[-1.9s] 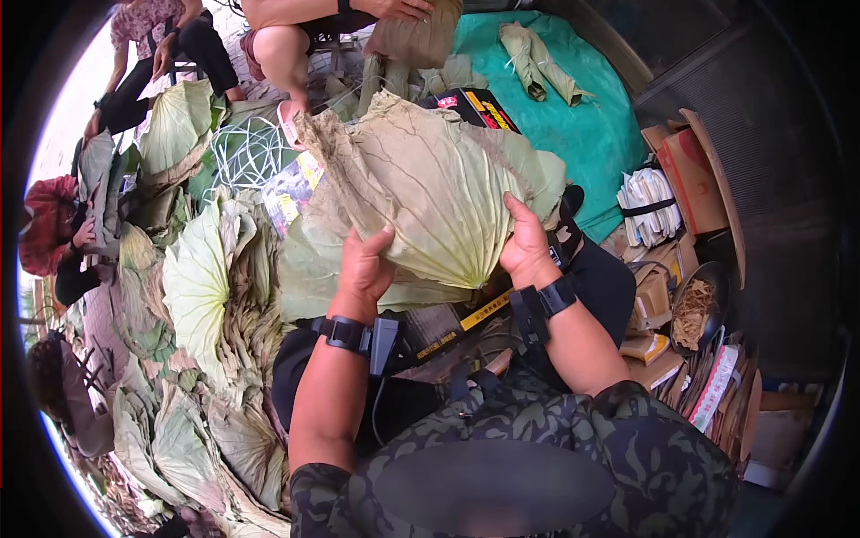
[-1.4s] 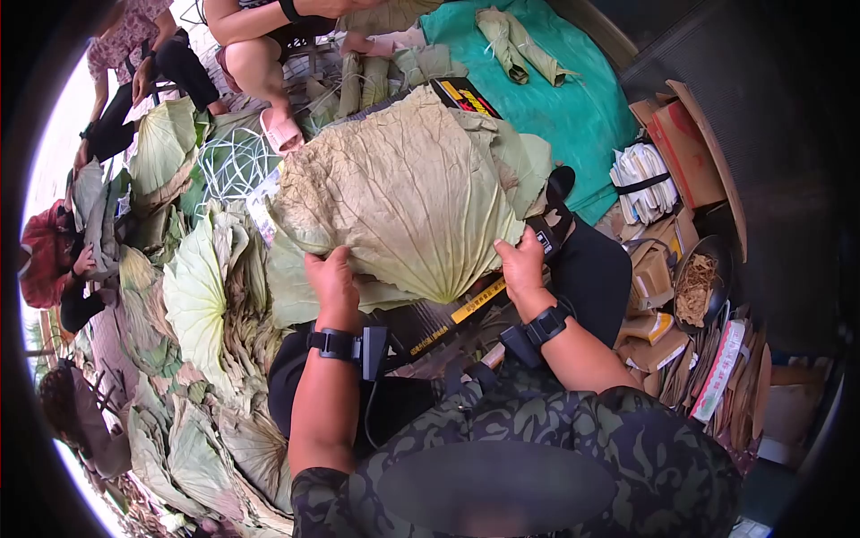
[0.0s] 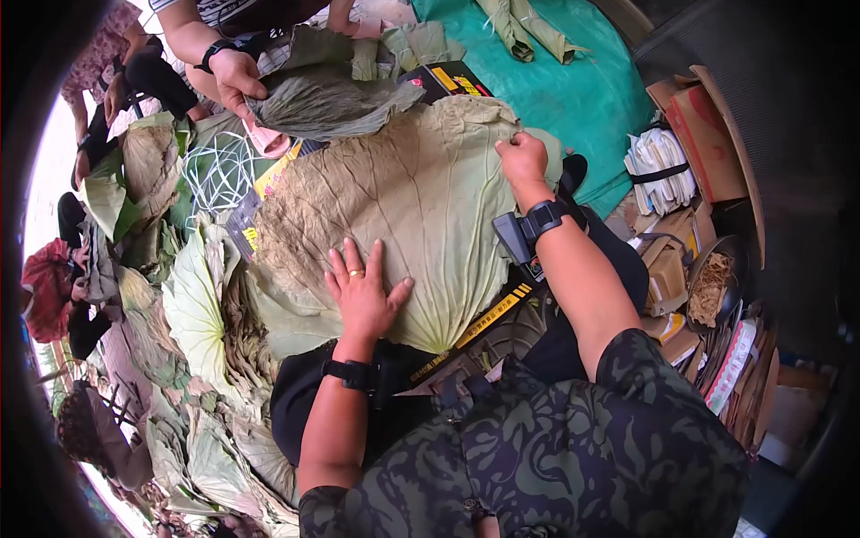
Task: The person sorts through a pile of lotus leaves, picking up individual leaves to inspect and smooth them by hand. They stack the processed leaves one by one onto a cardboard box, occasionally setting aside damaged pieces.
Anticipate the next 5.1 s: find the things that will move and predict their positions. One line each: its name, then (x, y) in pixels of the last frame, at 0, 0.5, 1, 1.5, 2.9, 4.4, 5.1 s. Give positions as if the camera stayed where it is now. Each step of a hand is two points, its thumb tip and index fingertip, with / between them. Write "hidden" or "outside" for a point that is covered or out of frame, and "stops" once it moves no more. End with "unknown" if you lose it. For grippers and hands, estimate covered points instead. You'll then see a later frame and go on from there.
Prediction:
pale green lotus leaf with brown edge: (396, 222) (441, 323) stops
grey-beige dried lotus leaf: (329, 102) (329, 102) (329, 102) (329, 102) (391, 186) (396, 212) (392, 218)
left hand: (408, 283)/(375, 243) (403, 277)/(370, 237) (342, 258)/(301, 233) (369, 265)/(334, 229) (326, 256)/(317, 243) (306, 264)/(297, 226) (409, 290)/(384, 249)
right hand: (491, 143)/(504, 151) (404, 191)/(393, 151) (425, 190)/(417, 148) (313, 142)/(308, 79) (489, 191)/(494, 184) unknown

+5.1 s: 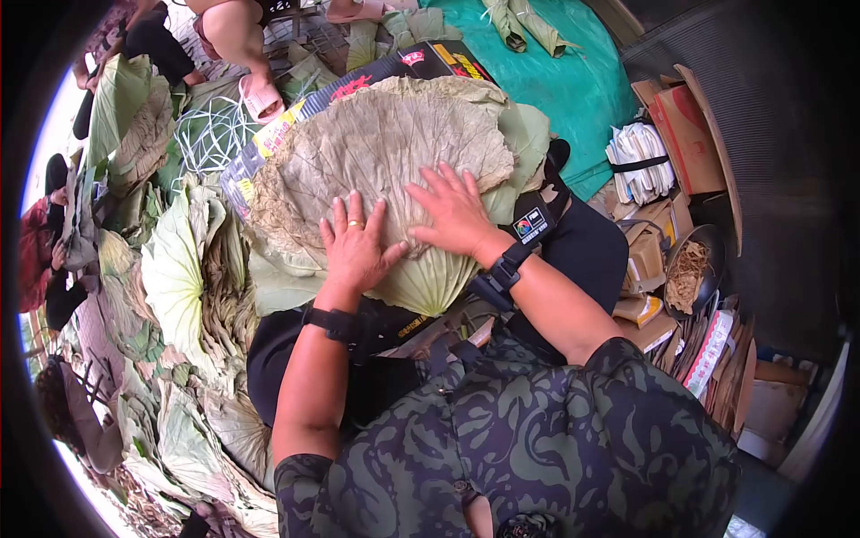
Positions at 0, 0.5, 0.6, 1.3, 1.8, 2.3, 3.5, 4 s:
pale green lotus leaf with brown edge: (430, 280) (430, 280) (430, 280) (430, 280) (430, 280) (430, 280) (450, 222) (459, 222)
left hand: (398, 241)/(376, 200) (386, 216)/(356, 169) (378, 212)/(342, 167) (381, 215)/(343, 172) (337, 209)/(300, 186) (399, 264)/(379, 225) (445, 296)/(430, 237) (461, 288)/(450, 238)
right hand: (415, 230)/(411, 186) (431, 166)/(429, 130) (438, 150)/(436, 114) (438, 154)/(438, 116) (427, 183)/(421, 147) (455, 233)/(459, 194) (496, 241)/(501, 220) (475, 258)/(476, 253)

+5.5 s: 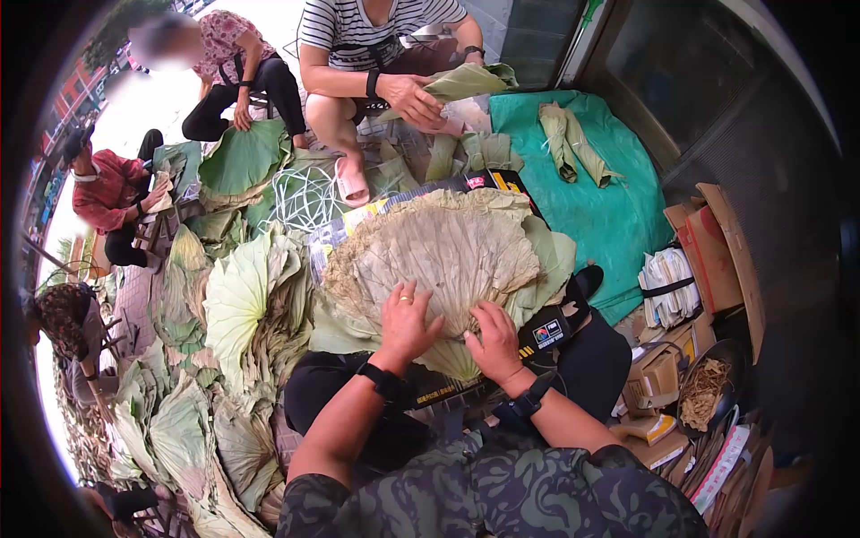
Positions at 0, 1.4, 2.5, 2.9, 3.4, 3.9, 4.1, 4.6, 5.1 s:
large light green lotus leaf: (457, 83) (457, 83) (457, 83) (457, 83) (451, 167) (514, 150) (444, 226) (443, 244) (445, 272)

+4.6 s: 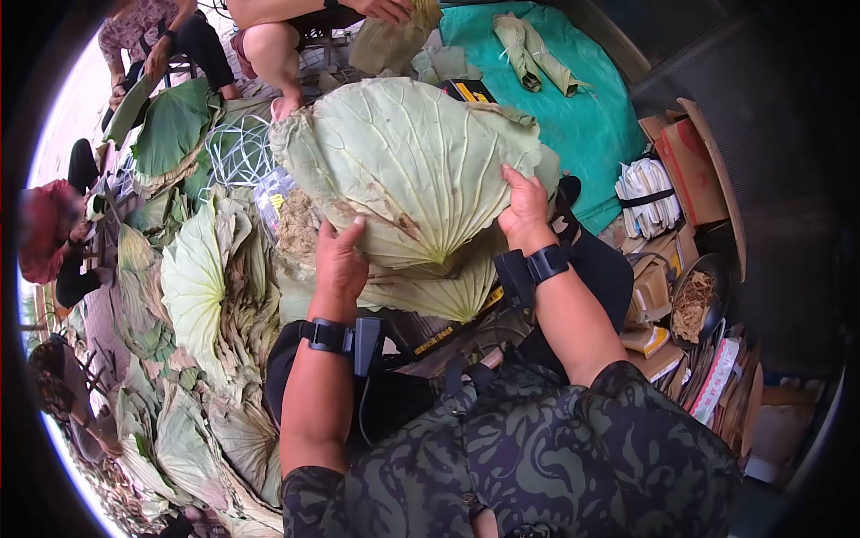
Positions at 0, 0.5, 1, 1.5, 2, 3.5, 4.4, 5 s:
large light green lotus leaf: (410, 168) (422, 199) (423, 206) (423, 214) stops
small green-brown lotus leaf: hidden hidden hidden (388, 54) (388, 54) (388, 54) (388, 54) (411, 61)
left hand: (360, 219)/(350, 202) (327, 259)/(321, 257) (341, 291)/(354, 297) (414, 269)/(385, 237) (417, 271)/(389, 240) (405, 206)/(373, 169) (328, 220)/(286, 202) (385, 210)/(372, 190)
right hand: (502, 168)/(496, 162) (510, 214)/(515, 219) (452, 250)/(450, 221) (465, 216)/(464, 183) (540, 156)/(551, 136) (536, 173)/(546, 157) (490, 152)/(498, 106) (352, 68)/(354, 61)

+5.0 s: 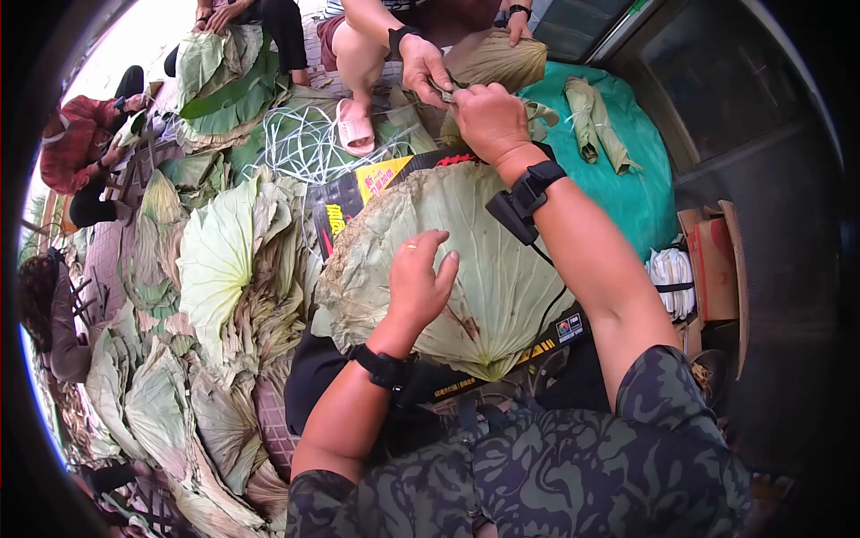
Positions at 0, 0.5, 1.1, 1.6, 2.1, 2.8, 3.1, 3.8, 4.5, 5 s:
small green-brown lotus leaf: (504, 114) (452, 217) (483, 235) (476, 257) (461, 258) (468, 260) stops
left hand: (455, 259)/(447, 236) (454, 261)/(479, 256) (423, 254)/(411, 221) (424, 272)/(379, 242) (384, 251)/(339, 233) (450, 278)/(427, 237) (411, 270)/(379, 238) unknown
right hand: (457, 108)/(461, 100) (531, 281)/(523, 264) (537, 257)/(543, 237) (549, 265)/(577, 243) unknown

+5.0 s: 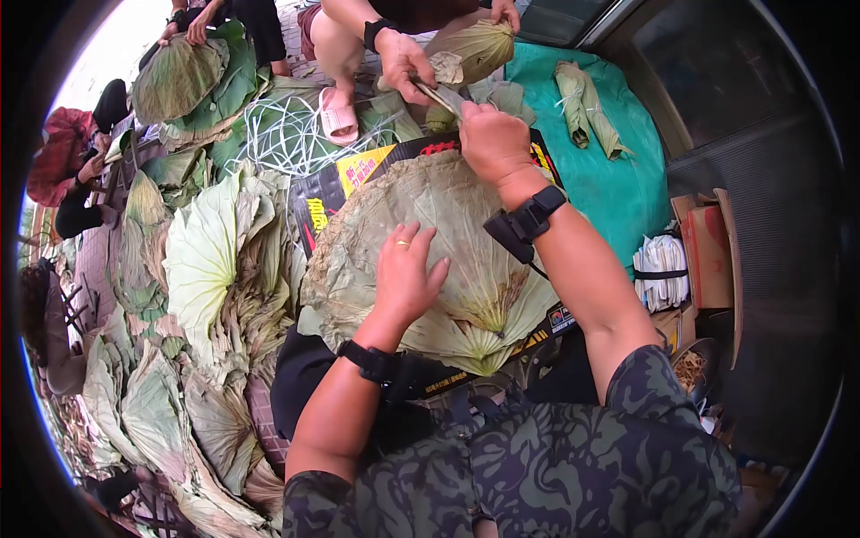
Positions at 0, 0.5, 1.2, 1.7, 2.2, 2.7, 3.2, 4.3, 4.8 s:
brown wrinkled lotus leaf: (450, 97) (459, 195) (472, 230) (475, 213) (473, 251) (482, 256) (482, 256) (460, 248) (474, 251)
left hand: (443, 264)/(429, 228) (431, 240)/(455, 233) (404, 241)/(410, 224) (399, 241)/(395, 216) (392, 286)/(386, 261) (449, 287)/(426, 240) (432, 260)/(418, 219) (353, 223)/(342, 216) (407, 260)/(396, 217)
right hand: (468, 124)/(470, 120) (513, 267)/(503, 247) (519, 258)/(528, 254) (529, 259)/(534, 260) (561, 269)/(589, 258) (501, 276)/(512, 243) (464, 288)/(471, 251) (472, 289)/(474, 253) (497, 273)/(495, 241)

